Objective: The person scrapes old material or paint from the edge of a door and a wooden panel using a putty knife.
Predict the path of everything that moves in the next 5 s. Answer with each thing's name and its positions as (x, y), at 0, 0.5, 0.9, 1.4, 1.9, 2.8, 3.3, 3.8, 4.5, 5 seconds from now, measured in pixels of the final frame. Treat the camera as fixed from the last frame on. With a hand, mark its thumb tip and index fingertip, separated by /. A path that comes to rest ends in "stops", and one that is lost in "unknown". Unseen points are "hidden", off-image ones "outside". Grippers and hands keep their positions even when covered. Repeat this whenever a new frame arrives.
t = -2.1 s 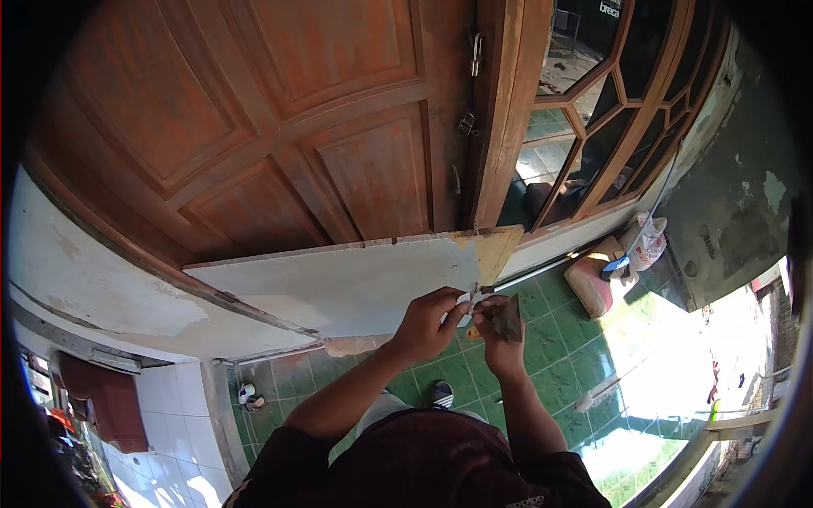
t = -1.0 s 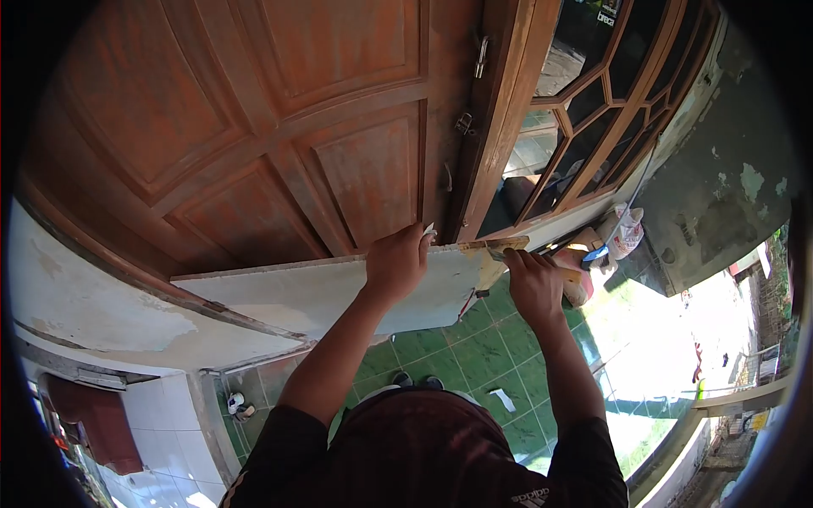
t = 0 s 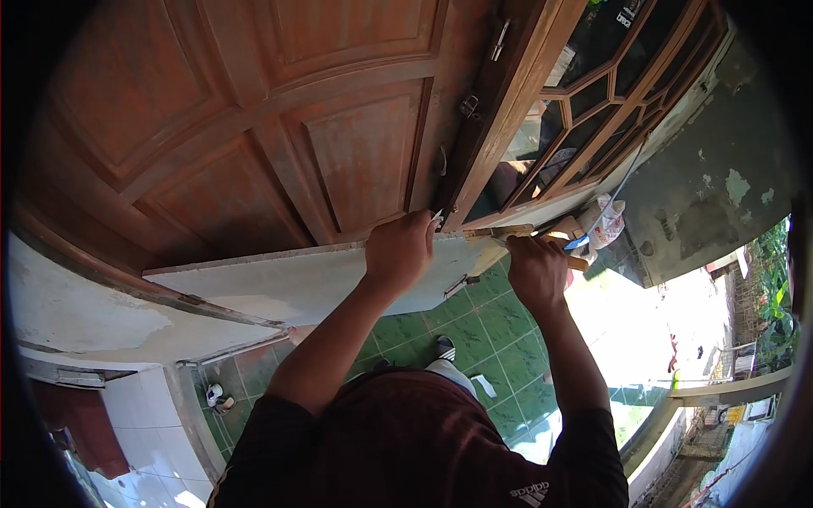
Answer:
putty knife with wooden handle: (533, 249) (538, 251) (538, 251) (527, 248) (488, 271) (498, 269) (484, 304) (525, 274) (509, 218) (507, 214)
white wooden panel: (346, 279) (350, 279) (351, 278) (369, 272) (346, 278) (352, 277) (362, 277) stops
white peeled scrap: (437, 217) (436, 217) (438, 216) (432, 208) (435, 213) (433, 216) (455, 274) (461, 284) (466, 295) (451, 353)
left hand: (437, 223)/(423, 230) (437, 222)/(422, 230) (436, 222)/(423, 229) (432, 215)/(421, 219) (434, 220)/(421, 226) (435, 220)/(428, 220) (438, 273)/(459, 266) (466, 276)/(479, 262) (468, 308)/(469, 301) (452, 353)/(451, 351)
right hand: (519, 253)/(512, 245) (516, 255)/(509, 244) (511, 257)/(508, 245) (496, 262)/(498, 252) (455, 263)/(482, 248) (479, 260)/(486, 260) (471, 294)/(486, 286) (520, 258)/(536, 241) (508, 226)/(513, 198) (502, 218)/(511, 191)

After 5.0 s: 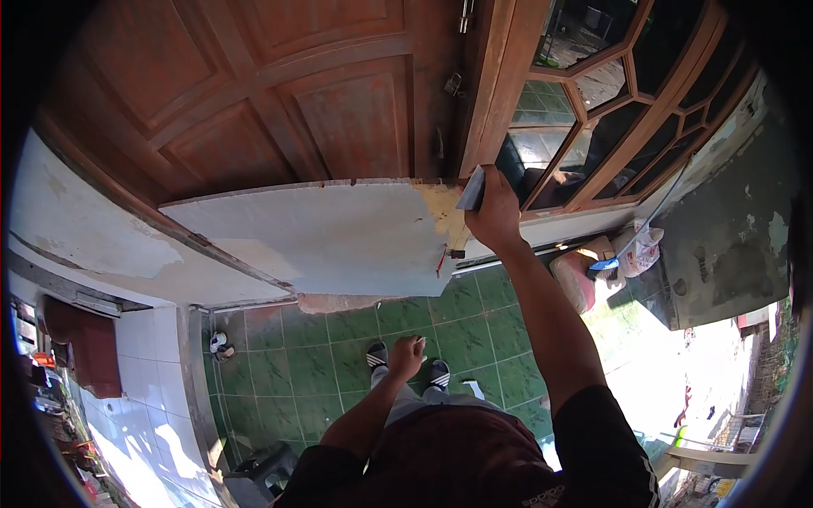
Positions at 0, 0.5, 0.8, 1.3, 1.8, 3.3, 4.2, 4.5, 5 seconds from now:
putty knife with wooden handle: (474, 192) (484, 217) (437, 281) (449, 239) (438, 225) (438, 219) (436, 222) (436, 220) (444, 213)
white peeled scrap: (420, 340) (370, 258) hidden hidden hidden hidden hidden hidden hidden
left hand: (421, 341)/(422, 339) (368, 258)/(379, 255) (356, 243)/(367, 247) (381, 205)/(368, 190) (380, 211)/(367, 195) (369, 210)/(367, 191) stops
right hand: (469, 196)/(479, 168) (455, 217)/(491, 189) (417, 258)/(426, 258) (439, 231)/(439, 223) (430, 220)/(440, 229) (431, 213)/(444, 219) (432, 213)/(442, 220) (430, 212)/(436, 219) (459, 199)/(449, 202)

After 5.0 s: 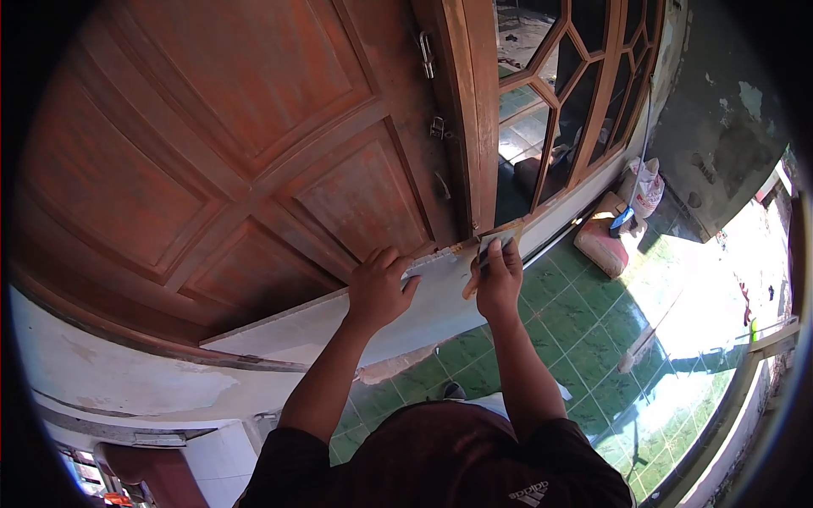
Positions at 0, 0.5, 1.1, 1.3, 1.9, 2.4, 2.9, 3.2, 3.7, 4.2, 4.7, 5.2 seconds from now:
putty knife with wooden handle: (488, 257) (516, 224) (516, 235) (517, 237) (513, 233) (514, 225) (518, 253) (479, 263) stops
white peeled scrap: hidden hidden hidden (448, 277) (410, 286) (290, 344) (367, 325) (390, 250) (400, 243) (407, 241) stops
left hand: (418, 279)/(409, 262) (463, 265)/(445, 247) (458, 272)/(455, 272) (449, 279)/(447, 276) (404, 300)/(400, 302) (290, 345)/(289, 346) (375, 317)/(370, 319) (420, 272)/(405, 252) (434, 267)/(407, 263) (439, 265)/(413, 260) stops
right hand: (496, 239)/(488, 245) (483, 237)/(521, 226) (485, 247)/(520, 236) (488, 248)/(523, 237) (485, 243)/(518, 232) (482, 234)/(515, 222) (499, 253)/(517, 236) (478, 257)/(482, 269) (474, 252)/(470, 260) (473, 252)/(471, 260) (472, 250)/(472, 261) (476, 254)/(481, 264)

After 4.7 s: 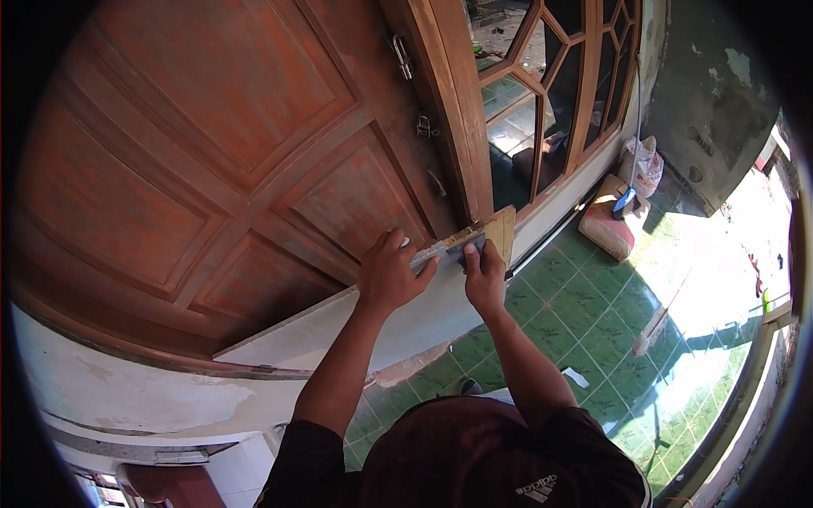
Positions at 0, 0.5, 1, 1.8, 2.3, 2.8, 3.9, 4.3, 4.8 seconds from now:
putty knife with wooden handle: (469, 249) (473, 250) (471, 253) (508, 216) (502, 214) (471, 258) (458, 277) (493, 202) (494, 211)
white peeled scrap: (404, 241) (405, 243) (407, 244) (437, 251) hidden hidden hidden (426, 245) (431, 266)
left hand: (436, 260)/(411, 258) (437, 263)/(411, 263) (439, 263)/(413, 259) (437, 264)/(450, 248) (395, 262)/(395, 254) (434, 264)/(409, 253) (427, 265)/(409, 251) (443, 262)/(435, 246) (440, 257)/(437, 259)
right hand: (467, 243)/(469, 254) (472, 246)/(478, 256) (468, 245)/(475, 257) (483, 224)/(511, 210) (481, 224)/(507, 207) (467, 254)/(472, 264) (459, 246)/(453, 260) (479, 203)/(504, 207) (476, 212)/(503, 211)

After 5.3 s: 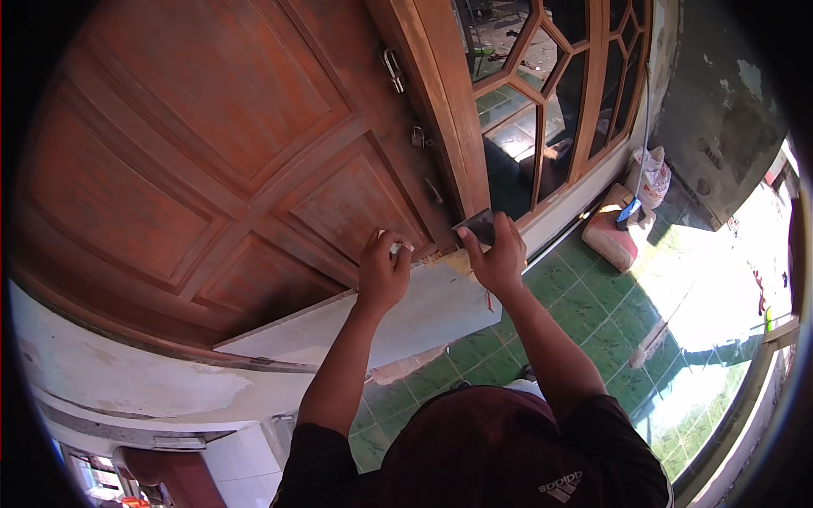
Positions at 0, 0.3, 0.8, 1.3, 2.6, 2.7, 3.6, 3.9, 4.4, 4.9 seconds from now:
putty knife with wooden handle: (479, 229) (479, 231) (481, 236) (481, 238) (511, 328) (509, 322) (495, 278) (477, 290) (446, 265) (453, 313)
white wooden panel: (386, 317) (386, 317) (386, 317) (386, 317) (380, 350) (379, 349) (379, 341) (381, 343) (368, 347) (360, 342)
white peeled scrap: (395, 249) (400, 259) (409, 276) (410, 277) hidden hidden (356, 287) (357, 291) (339, 296) (332, 305)
left hand: (402, 245)/(406, 238) (420, 264)/(427, 256) (422, 280)/(427, 266) (409, 271)/(413, 258) (441, 349)/(443, 349) (441, 347)/(441, 349) (374, 306)/(370, 304) (375, 309)/(372, 309) (361, 297)/(359, 312) (353, 313)/(349, 310)
right hand: (460, 230)/(486, 222) (461, 233)/(487, 224) (465, 240)/(488, 226) (464, 244)/(489, 230) (486, 326)/(511, 316) (485, 319)/(509, 310) (490, 295)/(486, 263) (470, 305)/(470, 273) (444, 283)/(439, 249) (447, 317)/(458, 302)

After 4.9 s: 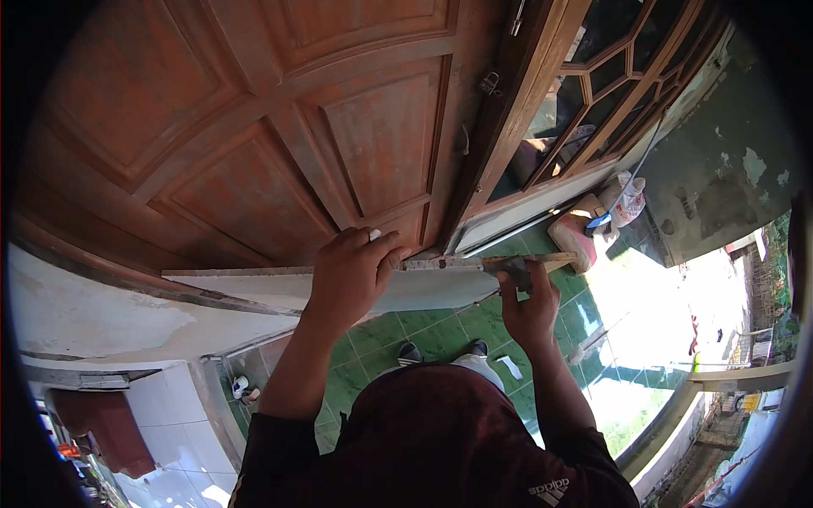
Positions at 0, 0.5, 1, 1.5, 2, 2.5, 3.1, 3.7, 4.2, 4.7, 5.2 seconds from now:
putty knife with wooden handle: (511, 272) (499, 247) (532, 232) (548, 215) (553, 260) (555, 282) (563, 283) (482, 252) (475, 246) (447, 267) (450, 251)
white wooden panel: (368, 287) (368, 275) (367, 267) (371, 266) (381, 283) (383, 293) (367, 275) (367, 275) (367, 275) (367, 275) (357, 274)
white peeled scrap: (373, 235) hidden hidden hidden (467, 240) (351, 218) (351, 290) (349, 227) (352, 226) stops
left hand: (405, 251)/(392, 246) (409, 254)/(390, 243) (414, 246)/(396, 226) (468, 230)/(454, 221) (462, 240)/(447, 244) (353, 203)/(352, 223) (397, 296)/(378, 311) (383, 265)/(351, 248) (383, 258)/(350, 246) (383, 253)/(355, 238) (380, 256)/(357, 239)
right hand: (503, 275)/(518, 262) (488, 245)/(503, 243) (527, 230)/(535, 222) (517, 222)/(551, 206) (524, 260)/(559, 242) (526, 280)/(559, 264) (553, 278)/(569, 261) (474, 252)/(489, 252) (464, 242)/(480, 247) (439, 254)/(447, 250) (419, 260)/(454, 241)

